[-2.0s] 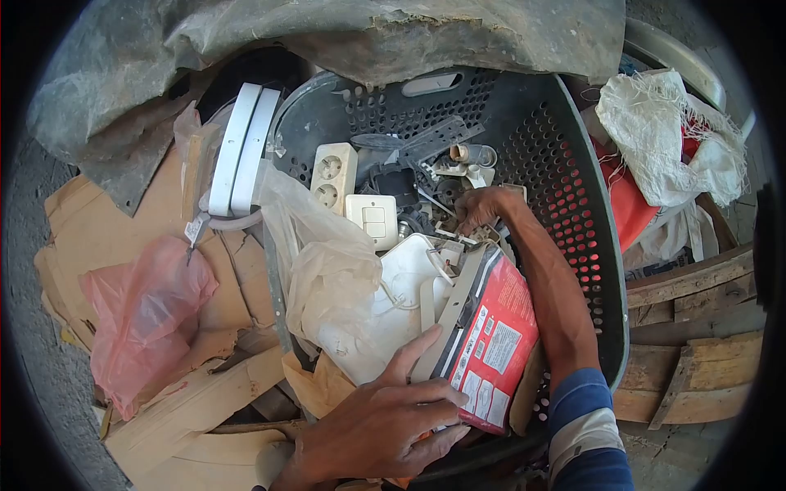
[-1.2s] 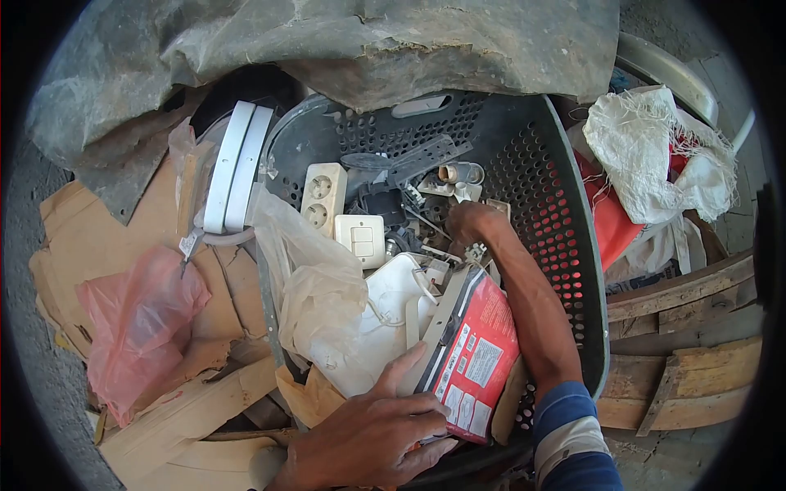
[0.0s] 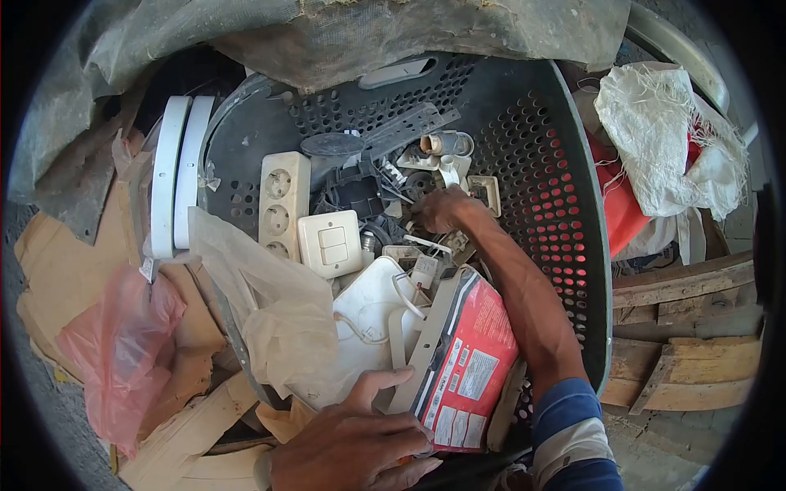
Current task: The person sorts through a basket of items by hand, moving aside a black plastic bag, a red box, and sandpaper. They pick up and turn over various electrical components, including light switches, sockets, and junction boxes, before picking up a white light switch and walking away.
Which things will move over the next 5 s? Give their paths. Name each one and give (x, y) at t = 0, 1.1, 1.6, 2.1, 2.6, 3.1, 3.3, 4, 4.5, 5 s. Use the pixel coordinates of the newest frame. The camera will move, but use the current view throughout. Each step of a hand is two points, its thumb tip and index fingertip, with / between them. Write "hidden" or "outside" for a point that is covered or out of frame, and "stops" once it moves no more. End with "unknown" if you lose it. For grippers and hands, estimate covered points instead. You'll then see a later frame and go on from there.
red cardboard box: (464, 363) (466, 371) (470, 375) (473, 398) (483, 382) (466, 169) (448, 231) (448, 231) (448, 231) hidden
white square LED panel: (366, 322) (366, 322) (366, 322) (366, 322) (366, 322) (366, 322) (366, 322) (370, 366) (381, 331) (446, 191)
white square LED panel with orange tag: hidden hidden hidden hidden (459, 393) (459, 393) (459, 393) (459, 393) (499, 340) (542, 282)
translucent white plastic bag: (273, 304) (273, 304) (273, 304) (273, 304) (234, 280) (240, 272) (241, 274) stops
small beige switch plate: (484, 195) (441, 160) (444, 141) (466, 171) (470, 231) hidden hidden hidden hidden hidden
left hand: (428, 463)/(423, 449) (438, 464)/(429, 448) (434, 459)/(428, 449) (426, 468)/(430, 445) (298, 380)/(273, 339) (288, 374)/(269, 351) (282, 376)/(268, 362) (302, 389)/(282, 369) (292, 383)/(285, 362) (295, 381)/(262, 344)
right hand: (429, 224)/(417, 215) (467, 159)/(460, 165) (465, 153)/(460, 148) (488, 201)/(487, 176) (487, 234)/(490, 240) (525, 83)/(521, 104) (507, 127)/(533, 114) (420, 457)/(389, 412) (437, 426)/(436, 392) (542, 176)/(542, 148)

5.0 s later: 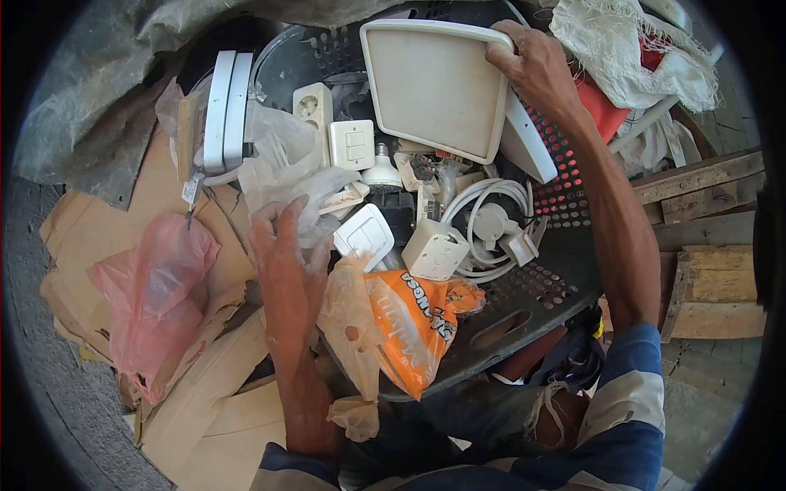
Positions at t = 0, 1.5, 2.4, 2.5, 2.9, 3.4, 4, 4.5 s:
white square LED panel: (436, 88) (430, 104) stops
white square LED panel with orange tag: (526, 141) (504, 133) stops
translucent white plastic bag: (285, 166) (264, 191) (266, 181) (265, 182) (251, 191) (256, 219) (247, 197) (265, 224)
cream switch with dark mechanism: (426, 203) (424, 204) (423, 181) (427, 171) (479, 119) (451, 103) stops
white light switch: (364, 237) (364, 237) (364, 237) (364, 237) (364, 237) (396, 217) (354, 204) (369, 268)
left hand: (326, 242)/(300, 200) (210, 237)/(210, 217) (235, 232)/(228, 216) (234, 230)/(229, 216) (187, 249)/(178, 218) (355, 279)/(334, 246) (349, 251)/(313, 202) (353, 282)/(345, 264)
right hand: (493, 51)/(492, 39) (441, 194)/(416, 183) (451, 168)/(452, 163) (458, 158)/(461, 153) (427, 181)/(427, 158) (406, 194)/(408, 195) (417, 219)/(413, 210) (440, 221)/(426, 180)

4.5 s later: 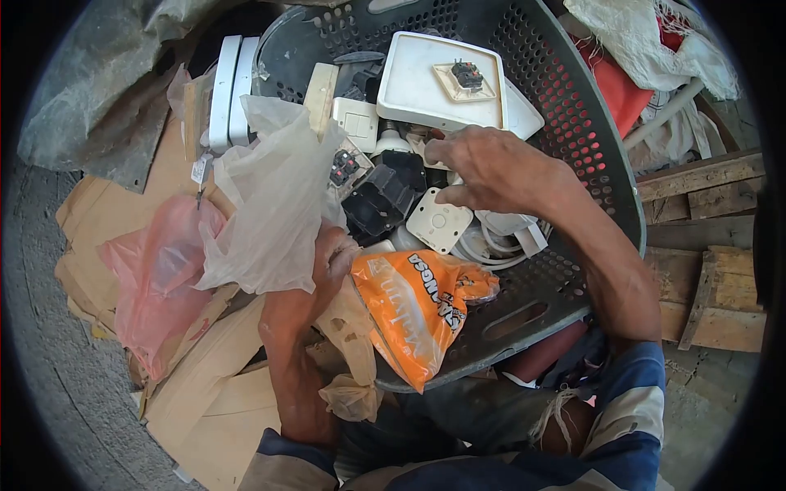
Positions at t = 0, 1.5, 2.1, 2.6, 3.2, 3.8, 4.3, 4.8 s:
translucent white plastic bag: (270, 203) (283, 206) (304, 190) (274, 158) (269, 183) (269, 183) (269, 183) (256, 180)
orange packet with white faucet: (415, 307) (415, 307) (439, 299) (409, 194) (328, 86) stops
tan plastic bag: (349, 344) (349, 344) (325, 284) (349, 365) hidden hidden hidden hidden
cream square junction box: (438, 220) (456, 197) (528, 148) (526, 146) (468, 205) (458, 176) (485, 191) (476, 165)
black junction box: (399, 174) (422, 133) (530, 84) (530, 124) (528, 163) stops
left hand: (354, 262)/(347, 243) (240, 212)/(231, 198) (401, 377)/(441, 326) (361, 239)/(356, 208) (422, 215)/(426, 173) (448, 175)/(423, 149) (407, 213)/(404, 200) unknown
right hand: (447, 199)/(433, 156) (495, 225)/(463, 159) (552, 168)/(554, 117) (556, 171)/(561, 148) (528, 121)/(535, 112) (455, 154)/(450, 138) (509, 152)/(507, 142) unknown

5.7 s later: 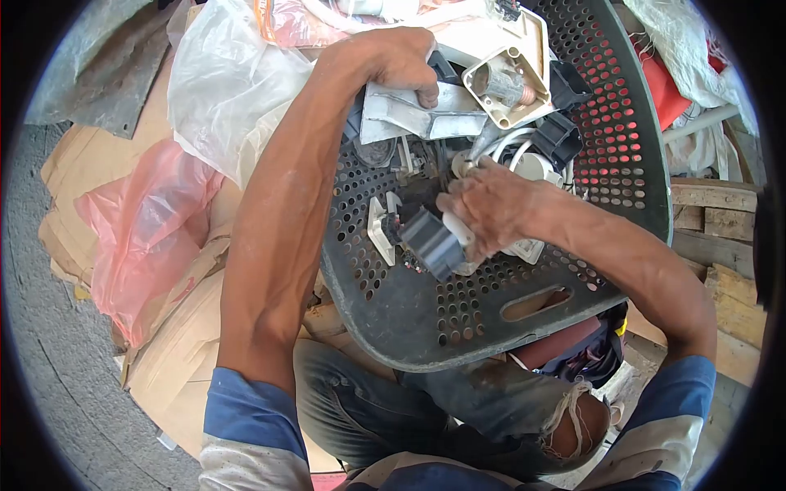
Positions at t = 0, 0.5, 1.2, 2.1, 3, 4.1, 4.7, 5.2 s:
black junction box: (431, 242) (394, 264) stops
round white conduit box: (459, 231) (467, 256) stops
beige double light switch: hidden hidden (399, 200) (434, 202) (407, 180) stops
left hand: (423, 101)/(422, 69) (421, 104)/(421, 74) (418, 110)/(414, 78) (418, 109)/(415, 77) (417, 109)/(411, 82) (415, 113)/(412, 83) (417, 110)/(418, 72) (417, 110)/(417, 73)
right hand: (471, 245)/(447, 201) (413, 178)/(418, 165) (445, 218)/(430, 205) (412, 205)/(432, 199) (419, 170)/(411, 155) (432, 155)/(429, 140) (423, 162)/(424, 149) (493, 203)/(476, 192)

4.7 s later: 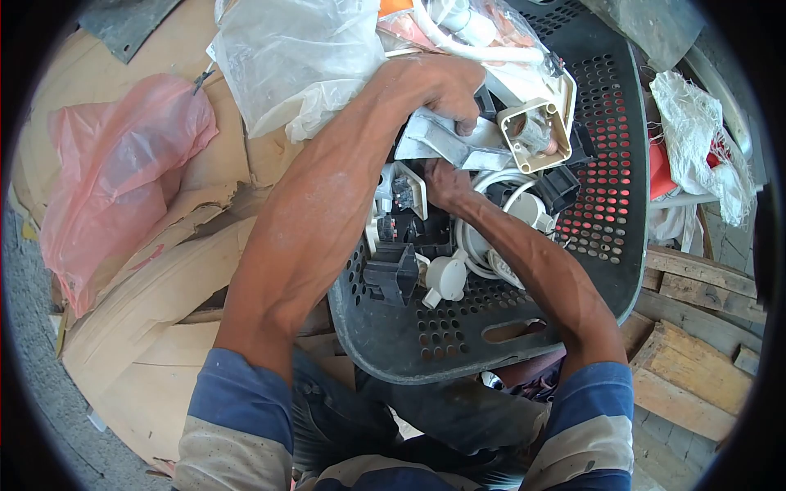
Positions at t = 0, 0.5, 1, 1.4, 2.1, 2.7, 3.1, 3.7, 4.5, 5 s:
round white conduit box: (445, 279) (445, 279) (445, 279) (445, 279) (445, 279) (445, 279) (445, 279) (447, 279) (438, 240) (438, 240)
beige double light switch: (408, 190) (408, 190) (408, 190) (408, 190) (408, 190) (428, 230) (478, 217) (487, 215) stops
metal-framed socket mechanism: hidden (464, 214) (485, 223) (493, 238) (507, 261) stops
left hand: (456, 130)/(462, 93) (456, 130)/(460, 94) (455, 129)/(462, 97) (458, 131)/(469, 93) (464, 130)/(478, 85) (464, 128)/(479, 87) (460, 130)/(473, 92) (469, 132)/(480, 101) (469, 125)/(455, 93) (468, 124)/(460, 92)
right hand: (425, 177)/(427, 165) (499, 234)/(490, 222) (520, 238)/(513, 228) (468, 262)/(464, 223) (474, 201)/(491, 190) (465, 213)/(456, 206) (518, 231)/(516, 219) (451, 258)/(434, 233) (454, 190)/(463, 176) (535, 243)/(534, 223)

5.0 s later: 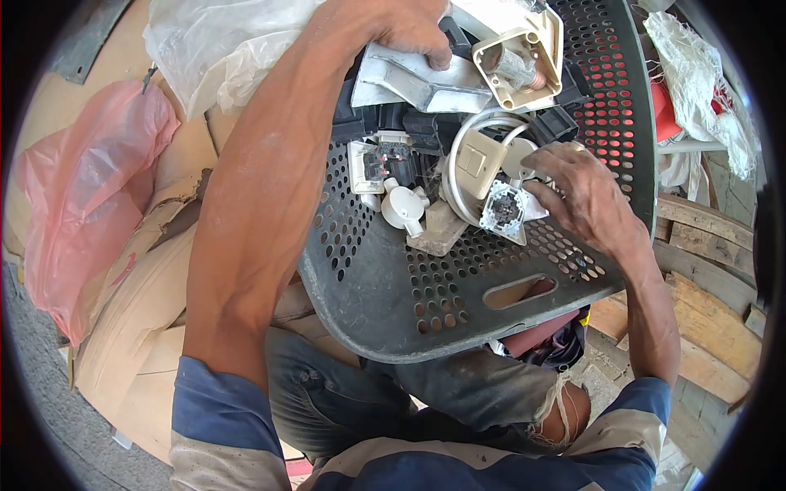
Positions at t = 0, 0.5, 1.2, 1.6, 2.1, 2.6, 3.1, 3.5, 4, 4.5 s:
grey ribbed plastic piece: (420, 81) (441, 100) (386, 79) stops
coiled white cable: (491, 168) (491, 168) (491, 168) (475, 211) (455, 238) stops
cream square light switch: hidden hidden hidden (604, 173) (604, 173) (604, 173) (629, 220) (649, 269) (693, 319) (656, 280)
left hand: (438, 62)/(427, 31) (502, 76)/(495, 34) (553, 174)/(550, 168) (542, 170)/(541, 166) (585, 221)/(584, 193) (542, 199)/(529, 179) (526, 147)/(528, 126) (588, 247)/(622, 256) (656, 302)/(639, 246) (652, 267)/(619, 191)
right hand: (534, 192)/(531, 170) (678, 233)/(668, 221) (666, 228)/(666, 221) (669, 228)/(668, 221) (673, 231)/(670, 223) (672, 230)/(670, 223) (669, 231)/(670, 225) (675, 239)/(678, 227) (670, 321)/(680, 258) (647, 257)/(612, 198)

